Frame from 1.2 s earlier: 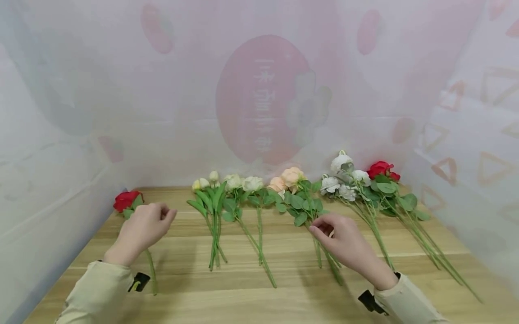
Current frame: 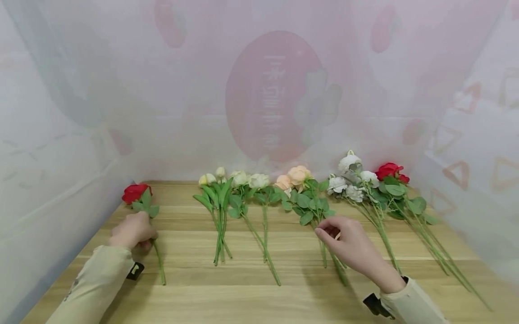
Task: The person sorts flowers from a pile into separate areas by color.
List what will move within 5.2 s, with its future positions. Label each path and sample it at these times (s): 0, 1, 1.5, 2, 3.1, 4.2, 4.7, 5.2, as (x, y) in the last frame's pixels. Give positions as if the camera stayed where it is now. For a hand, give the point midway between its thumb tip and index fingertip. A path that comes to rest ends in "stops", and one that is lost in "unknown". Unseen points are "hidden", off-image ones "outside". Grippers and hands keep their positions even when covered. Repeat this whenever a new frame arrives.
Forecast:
red rose with leafy stem: (145, 207) (142, 201) (162, 176) (192, 172) (221, 183) (222, 192) (312, 179) (394, 173)
left hand: (144, 238) (145, 230) (162, 213) (197, 210) (230, 230) (236, 229) (230, 226) (213, 221)
right hand: (308, 232) (305, 235) (304, 237) (296, 239) (231, 247) (250, 250) (326, 229) (398, 217)

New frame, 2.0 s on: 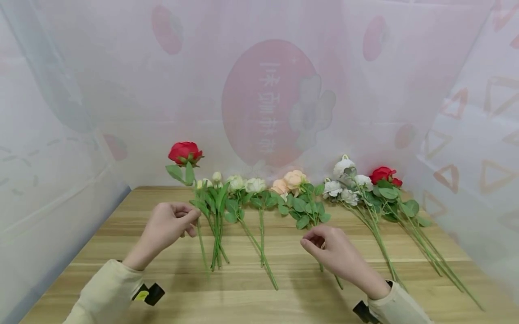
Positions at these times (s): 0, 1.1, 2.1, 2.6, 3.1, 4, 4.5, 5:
red rose with leafy stem: (190, 176) (219, 187) (220, 196) (308, 183) (387, 176) (393, 189) (392, 188) (401, 189)
left hand: (194, 215) (228, 234) (234, 233) (227, 230) (211, 225) (208, 232) (209, 234) (210, 237)
right hand: (293, 242) (229, 251) (248, 254) (323, 232) (392, 219) (397, 221) (408, 219) (410, 223)

